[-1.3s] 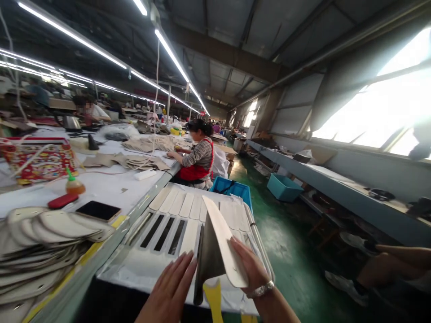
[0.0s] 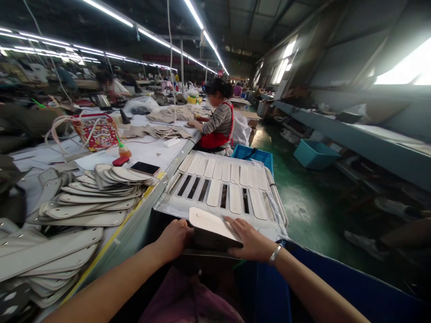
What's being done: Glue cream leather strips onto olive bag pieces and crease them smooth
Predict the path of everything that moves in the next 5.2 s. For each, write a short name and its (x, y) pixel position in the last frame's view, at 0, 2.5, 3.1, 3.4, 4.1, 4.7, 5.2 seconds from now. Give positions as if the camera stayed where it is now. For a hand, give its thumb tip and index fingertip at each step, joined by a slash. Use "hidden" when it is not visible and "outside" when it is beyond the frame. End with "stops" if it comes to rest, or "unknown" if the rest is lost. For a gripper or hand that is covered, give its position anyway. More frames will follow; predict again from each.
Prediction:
cream leather strip: (214, 225) (205, 245) (205, 244) (208, 243) (205, 243) (203, 243) (208, 244)
olive bag with ring handle: (205, 260) (202, 241) stops
right hand: (231, 251)/(225, 216) (238, 252)/(234, 239) (214, 232)/(217, 234) (215, 225)/(220, 228) (218, 227)/(221, 229) stops

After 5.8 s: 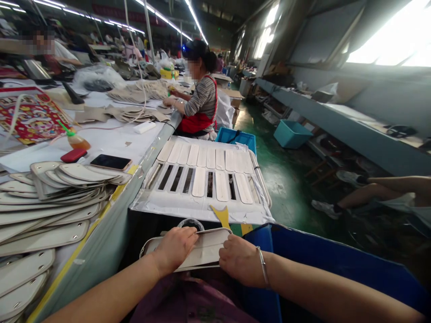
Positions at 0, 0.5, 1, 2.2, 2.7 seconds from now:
cream leather strip: (194, 250) (194, 249) (193, 251) (189, 245) (183, 247)
olive bag with ring handle: (189, 249) (188, 248) (185, 248) (188, 238) (183, 241)
left hand: (194, 243)/(198, 239) (197, 251)/(198, 241) (196, 249)/(197, 240) (210, 262)/(217, 254) (214, 269)/(215, 257)
right hand: (226, 270)/(227, 268) (226, 261)/(232, 261) (232, 239)/(236, 252) (235, 238)/(240, 248) (230, 235)/(233, 246)

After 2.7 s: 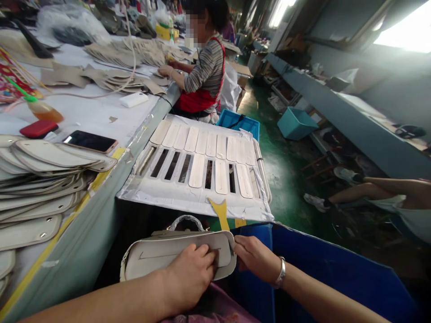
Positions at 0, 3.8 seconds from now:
cream leather strip: (178, 256) (191, 252)
olive bag with ring handle: (178, 249) (190, 254)
left hand: (214, 288)/(215, 270) (134, 255)/(126, 273)

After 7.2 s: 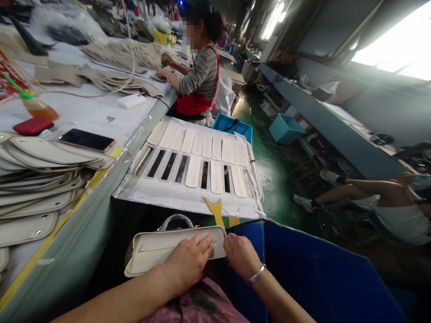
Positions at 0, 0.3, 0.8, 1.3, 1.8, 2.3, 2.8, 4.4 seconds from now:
cream leather strip: (176, 249) (177, 250) (176, 249) (185, 252) (179, 247) (188, 254) (186, 260) (187, 255)
olive bag with ring handle: (175, 247) (175, 247) (175, 245) (183, 247) (179, 242) (188, 248) (186, 254) (185, 248)
left hand: (206, 268)/(214, 245) (209, 277)/(214, 246) (209, 279)/(214, 245) (150, 256)/(153, 243) (139, 246)/(131, 250) (209, 238)/(216, 238) (208, 239)/(216, 241) (186, 245)/(199, 231)
right hand: (226, 238)/(226, 249) (225, 234)/(226, 247) (219, 239)/(224, 244) (218, 239)/(224, 247) (217, 239)/(224, 245) (223, 236)/(218, 230) (222, 239)/(215, 236) (202, 237)/(196, 235)

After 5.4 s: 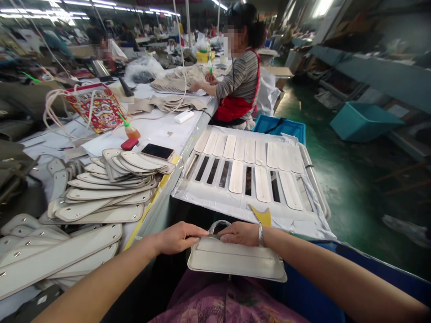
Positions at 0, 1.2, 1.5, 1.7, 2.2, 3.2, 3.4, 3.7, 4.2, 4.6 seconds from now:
cream leather strip: (236, 258) (244, 261) (234, 261) (236, 261) (235, 257) (239, 260) stops
olive bag with ring handle: (234, 253) (240, 262) (235, 264) (237, 265) (236, 262) (237, 275) (237, 278) stops
left hand: (200, 241)/(213, 235) (241, 280)/(247, 262) (270, 287)/(270, 287) (267, 282)/(268, 286) (265, 272)/(264, 270) (239, 270)/(235, 274) (226, 277)/(227, 272) (203, 270)/(202, 275) (192, 268)/(197, 252) (194, 264)/(200, 237)

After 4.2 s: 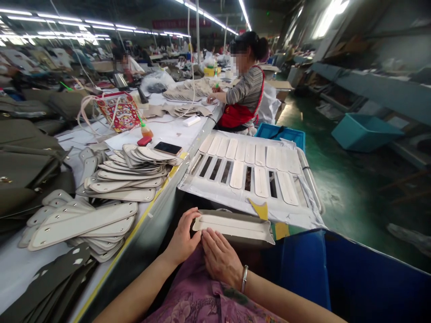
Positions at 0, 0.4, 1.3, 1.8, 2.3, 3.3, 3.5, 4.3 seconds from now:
olive bag with ring handle: (231, 240) (232, 239) (234, 233) (239, 226) (236, 225) stops
yellow plastic creasing tool: (261, 210) (261, 210) (270, 209) (292, 236) (292, 228) (277, 231) (278, 233) (278, 236)
left hand: (198, 231)/(202, 217) (199, 229)/(205, 208) (256, 251)/(256, 216) (283, 216)/(284, 229) (272, 205)/(278, 232) (271, 213)/(270, 225) (271, 213)/(269, 224) (270, 215)/(272, 228)
right hand: (208, 255)/(201, 238) (249, 260)/(239, 244) (269, 210)/(271, 213) (300, 233)/(295, 232) (298, 230)/(293, 227) (274, 215)/(276, 227) stops

